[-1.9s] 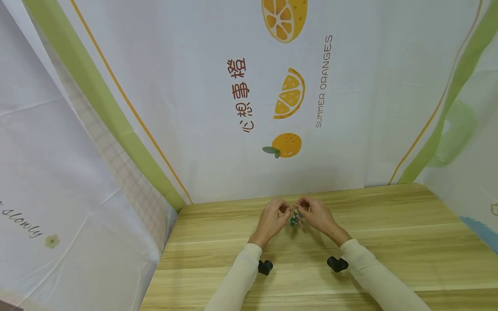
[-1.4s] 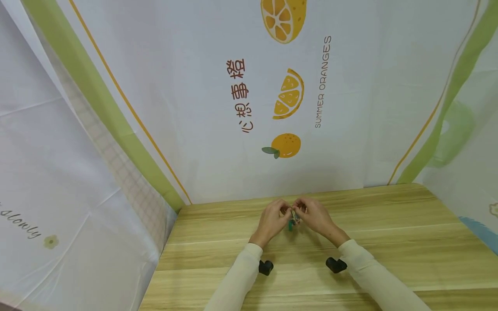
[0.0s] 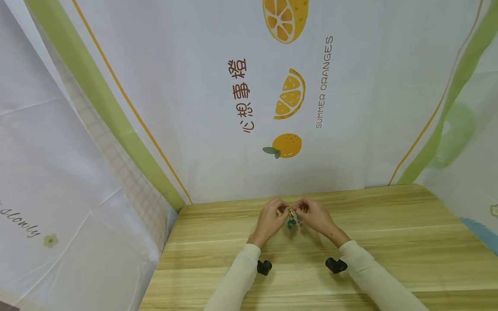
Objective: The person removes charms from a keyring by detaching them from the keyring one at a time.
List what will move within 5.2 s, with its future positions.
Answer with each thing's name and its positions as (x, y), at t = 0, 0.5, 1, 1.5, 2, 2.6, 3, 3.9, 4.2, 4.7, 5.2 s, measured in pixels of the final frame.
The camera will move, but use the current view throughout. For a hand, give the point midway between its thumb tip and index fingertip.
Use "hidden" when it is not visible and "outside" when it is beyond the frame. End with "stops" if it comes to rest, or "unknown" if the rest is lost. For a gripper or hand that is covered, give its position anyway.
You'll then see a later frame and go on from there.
pink, white and light blue figurine charm: (299, 223) (299, 221) (298, 222) (301, 222) (300, 223) (299, 222) (301, 223) (309, 217) (313, 215) (314, 213) (317, 211)
right hand: (292, 210) (291, 209) (291, 210) (293, 210) (293, 209) (292, 210) (296, 211) (306, 206) (307, 205) (310, 204) (314, 202)

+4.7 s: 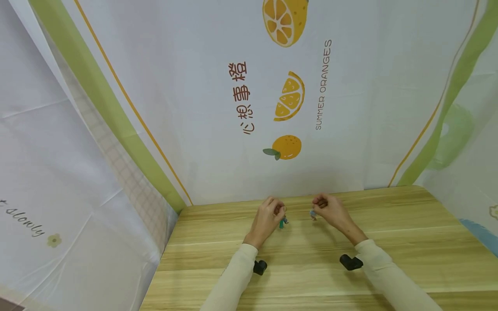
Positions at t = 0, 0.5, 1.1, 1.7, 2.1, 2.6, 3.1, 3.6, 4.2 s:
pink, white and light blue figurine charm: (314, 214) (317, 212) (325, 209) (332, 207) (341, 206) (349, 206) (354, 205) (359, 208) (366, 210)
right hand: (310, 205) (314, 203) (320, 200) (331, 198) (338, 196) (347, 196) (353, 196) (359, 199) (371, 201)

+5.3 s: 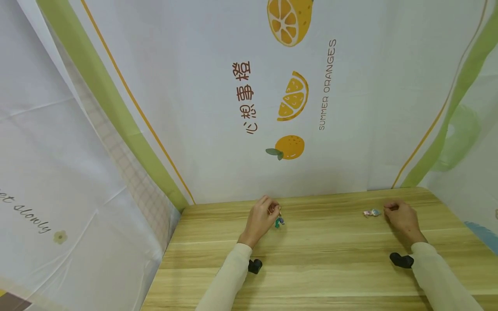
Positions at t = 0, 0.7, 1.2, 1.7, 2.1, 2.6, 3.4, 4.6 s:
keyring with key and blue and green charms: (279, 220) (280, 221) (282, 220) (285, 220) (286, 219) (289, 219) stops
left hand: (275, 208) (276, 208) (278, 208) (281, 207) (283, 207) (283, 207) (287, 211) (286, 211)
right hand: (384, 209) (357, 205) (326, 201) (300, 205) (287, 207) (286, 208) (287, 210) (290, 213)

